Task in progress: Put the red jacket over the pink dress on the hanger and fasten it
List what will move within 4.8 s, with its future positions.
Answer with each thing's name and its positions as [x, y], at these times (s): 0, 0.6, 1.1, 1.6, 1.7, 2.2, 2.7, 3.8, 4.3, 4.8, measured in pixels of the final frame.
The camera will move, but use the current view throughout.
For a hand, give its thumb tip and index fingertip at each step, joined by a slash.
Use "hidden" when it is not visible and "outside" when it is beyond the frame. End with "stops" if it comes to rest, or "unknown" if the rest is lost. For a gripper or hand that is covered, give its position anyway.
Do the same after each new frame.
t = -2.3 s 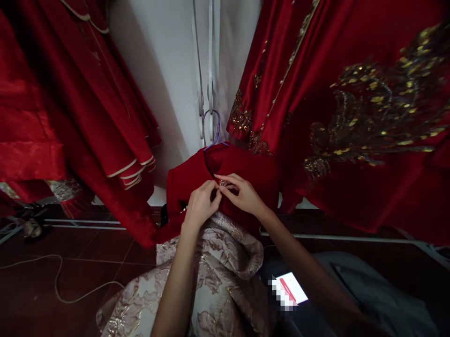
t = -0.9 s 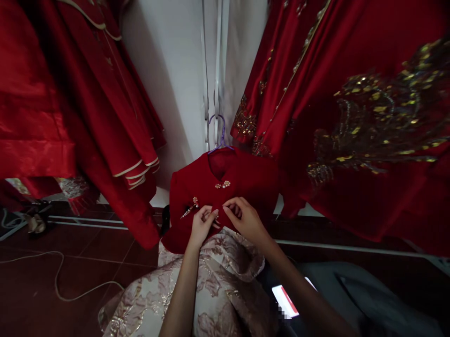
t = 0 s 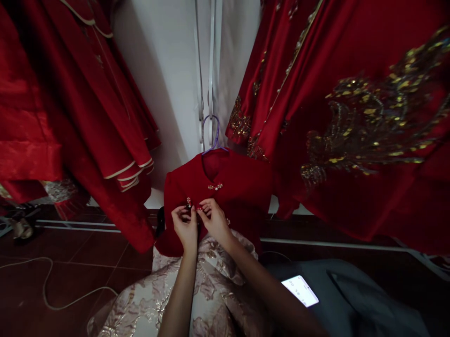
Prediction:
left hand: [194, 209]/[185, 208] [194, 211]/[189, 205] [193, 209]/[189, 204] [192, 208]/[191, 205] [190, 211]/[188, 207] [200, 226]/[196, 220] [198, 223]/[196, 220] [202, 227]/[200, 223] [201, 227]/[201, 224] [194, 226]/[196, 223]
right hand: [201, 211]/[201, 206] [199, 205]/[198, 198] [199, 206]/[196, 200] [199, 203]/[196, 199] [204, 203]/[199, 200] [221, 230]/[222, 227] [202, 215]/[201, 214] [206, 221]/[205, 219] [208, 221]/[207, 215] [212, 225]/[214, 218]

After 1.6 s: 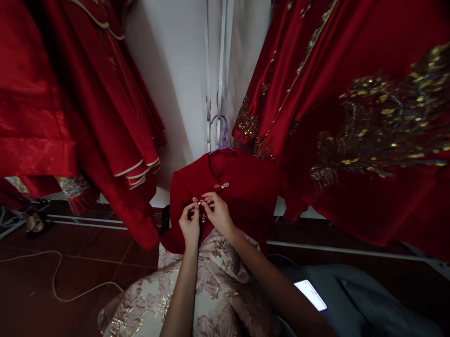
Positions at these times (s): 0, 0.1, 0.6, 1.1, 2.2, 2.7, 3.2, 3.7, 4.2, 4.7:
left hand: [198, 207]/[197, 204] [197, 210]/[195, 206] [206, 225]/[202, 219] [205, 222]/[202, 219] [208, 226]/[207, 222] [208, 226]/[207, 223] [201, 225]/[203, 222] [207, 227]/[206, 222] stops
right hand: [206, 202]/[203, 198] [211, 202]/[206, 200] [227, 230]/[227, 227] [209, 215]/[208, 214] [212, 220]/[211, 218] [214, 221]/[214, 214] [218, 225]/[220, 218] [218, 223]/[217, 217] [217, 224]/[216, 220] [217, 225]/[215, 222]

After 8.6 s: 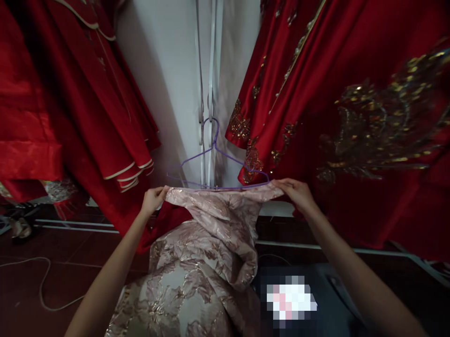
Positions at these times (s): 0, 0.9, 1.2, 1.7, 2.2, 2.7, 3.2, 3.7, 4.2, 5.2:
red jacket with flower clasps: [167, 223] [167, 223] [167, 223] [167, 223] [167, 223] [167, 223] [167, 223] [167, 223] [167, 223] [170, 210]
pink floral brocade dress: [205, 264] [205, 261] [205, 261] [204, 263] [211, 267] [208, 266] [205, 266] [205, 267] [208, 265] [212, 258]
purple wire hanger: [214, 154] [214, 154] [214, 154] [214, 154] [222, 152] stops
left hand: [169, 189]/[168, 195] [213, 198]/[216, 197] [215, 200]/[218, 197] [212, 202]/[216, 195] [232, 203]/[237, 201] [175, 190]/[176, 191] [171, 189]/[172, 189] [171, 185]/[173, 184] [180, 178]/[180, 179] [166, 188]/[164, 190]
right hand: [274, 181]/[275, 183] [291, 171]/[290, 171] [280, 168]/[280, 169] [292, 171]/[291, 171] [267, 160]/[265, 160] [262, 158]/[261, 157] [262, 157]/[261, 157] [262, 158]/[261, 158] [261, 158]/[261, 159] [257, 162]/[257, 163]

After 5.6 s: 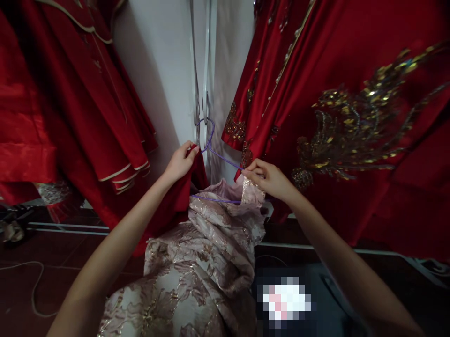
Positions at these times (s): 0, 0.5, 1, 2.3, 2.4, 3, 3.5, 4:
red jacket with flower clasps: [181, 192] [168, 193] [175, 189] [207, 183] [207, 183] [210, 188] stops
pink floral brocade dress: [202, 262] [193, 284] stops
left hand: [198, 149]/[197, 155] [183, 160]/[186, 165] [187, 169]/[187, 173] [193, 175]/[189, 177] [193, 175]/[189, 176] [203, 193]/[203, 185] [211, 202]/[206, 198] [212, 203]/[212, 201]
right hand: [245, 171]/[250, 175] [210, 185]/[207, 187] [216, 174]/[217, 167] [231, 174]/[237, 174] [218, 178]/[224, 176] [216, 197]/[216, 196] [218, 201]/[219, 195] [217, 196]/[214, 191]

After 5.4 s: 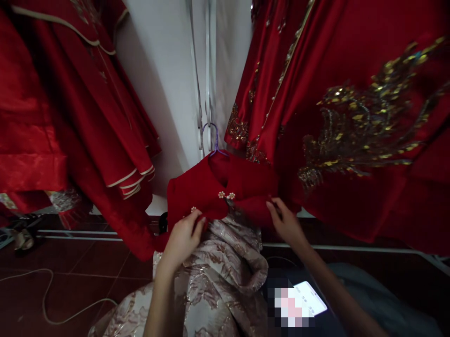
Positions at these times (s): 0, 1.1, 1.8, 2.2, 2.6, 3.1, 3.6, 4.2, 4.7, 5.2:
left hand: [202, 223]/[206, 221] [200, 214]/[193, 206] [200, 212]/[196, 205] [201, 213]/[197, 206] [200, 212]/[196, 206] [199, 212]/[196, 207] [199, 212]/[197, 210] [208, 225]/[204, 214] [214, 229]/[212, 217] [210, 227]/[208, 223]
right hand: [269, 205]/[267, 206] [201, 209]/[199, 205] [205, 207]/[202, 208] [205, 207]/[204, 208] [204, 208]/[203, 209] [204, 210]/[203, 210] [203, 208]/[204, 208] [226, 239]/[223, 230] [225, 232]/[228, 225] [214, 216]/[220, 213]

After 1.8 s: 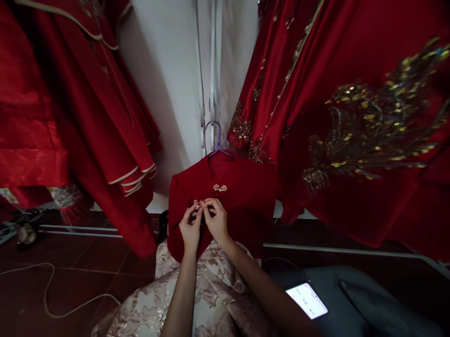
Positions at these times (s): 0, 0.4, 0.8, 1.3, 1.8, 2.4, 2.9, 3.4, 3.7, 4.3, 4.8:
left hand: [201, 212]/[197, 205] [202, 212]/[198, 206] [201, 212]/[197, 206] [200, 212]/[196, 206] [200, 212]/[198, 210] [209, 225]/[205, 214] [214, 229]/[213, 218] [211, 227]/[209, 223] [211, 233]/[213, 226] [209, 227]/[209, 223] [209, 229]/[210, 222]
right hand: [206, 207]/[203, 208] [206, 207]/[205, 208] [205, 208]/[204, 209] [205, 210]/[204, 210] [204, 208]/[205, 208] [227, 239]/[224, 231] [226, 233]/[229, 226] [215, 216]/[221, 213] [218, 220]/[222, 219] [217, 226]/[212, 216] [215, 224]/[211, 217]

